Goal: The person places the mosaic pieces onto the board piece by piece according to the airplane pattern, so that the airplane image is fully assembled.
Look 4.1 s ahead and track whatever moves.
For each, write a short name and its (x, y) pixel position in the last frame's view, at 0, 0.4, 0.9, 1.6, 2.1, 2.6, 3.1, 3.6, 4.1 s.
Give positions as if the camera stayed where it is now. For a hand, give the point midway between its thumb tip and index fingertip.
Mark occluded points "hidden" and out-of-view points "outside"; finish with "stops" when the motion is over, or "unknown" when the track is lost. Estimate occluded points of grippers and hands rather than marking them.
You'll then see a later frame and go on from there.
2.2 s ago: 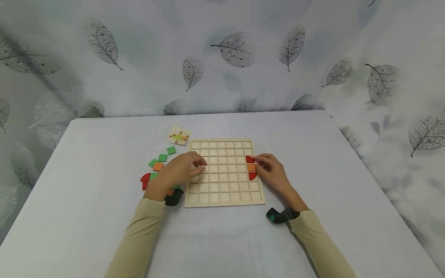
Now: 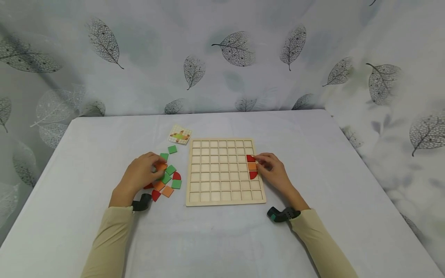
orange square tile: (161, 167) (166, 165) (177, 158) (197, 156) (211, 155) (222, 157) (233, 161) (239, 164) (243, 167)
left hand: (165, 168) (171, 165) (181, 159) (201, 157) (215, 157) (226, 160) (237, 164) (244, 166) (246, 168)

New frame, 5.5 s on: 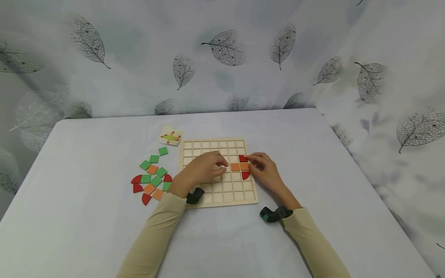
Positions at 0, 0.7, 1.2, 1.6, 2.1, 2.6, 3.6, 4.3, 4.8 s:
orange square tile: (158, 195) (158, 195) (158, 195) (158, 195) (158, 195) (158, 195) (160, 194) (167, 192) (177, 189)
left hand: (228, 169) (213, 172) (199, 177) (191, 181) (178, 185) (167, 195) (163, 195) (171, 194) (181, 191)

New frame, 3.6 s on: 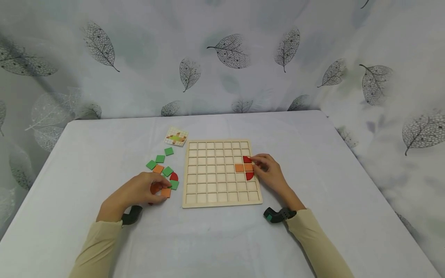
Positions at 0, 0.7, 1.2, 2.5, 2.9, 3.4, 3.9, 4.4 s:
orange square tile: (165, 193) (172, 191) (182, 189) (215, 183) (222, 181) (232, 178) (237, 175) (239, 176)
left hand: (169, 194) (177, 193) (186, 190) (221, 185) (228, 184) (237, 181) (242, 176) (242, 178)

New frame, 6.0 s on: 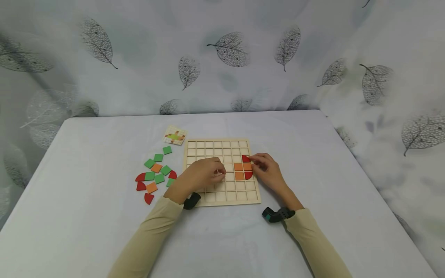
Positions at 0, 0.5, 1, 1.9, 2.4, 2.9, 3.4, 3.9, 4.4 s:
green square tile: (165, 170) (165, 170) (166, 170) (166, 170) (166, 168) (168, 168) (171, 167) (181, 166) (193, 167)
left hand: (226, 177) (212, 178) (192, 173) (170, 172) (169, 171) (169, 169) (173, 168) (183, 167) (195, 168)

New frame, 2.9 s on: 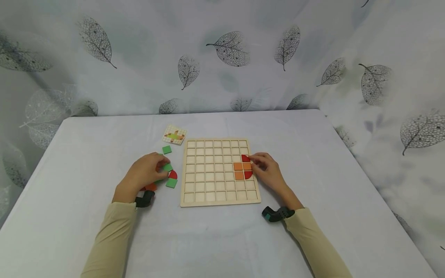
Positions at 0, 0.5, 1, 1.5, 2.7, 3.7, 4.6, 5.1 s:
green square tile: (168, 168) (171, 166) (180, 165) (193, 167) (219, 167) (230, 167) stops
left hand: (169, 169) (173, 168) (183, 166) (194, 168) (222, 168) (232, 168) (221, 166) (207, 163)

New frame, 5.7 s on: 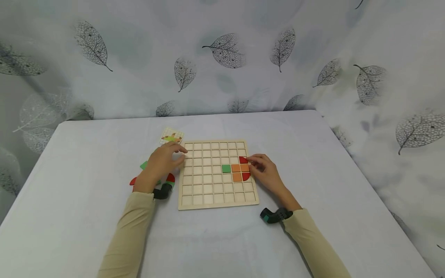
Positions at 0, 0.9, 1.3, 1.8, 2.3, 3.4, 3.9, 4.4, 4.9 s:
green square tile: (164, 152) (164, 153) (166, 155) (171, 154) (183, 155) (205, 162) (217, 167) (226, 175) (227, 177)
left hand: (186, 156) (169, 153) (169, 155) (175, 154) (185, 156) (209, 163) (221, 168) (229, 176) (230, 179)

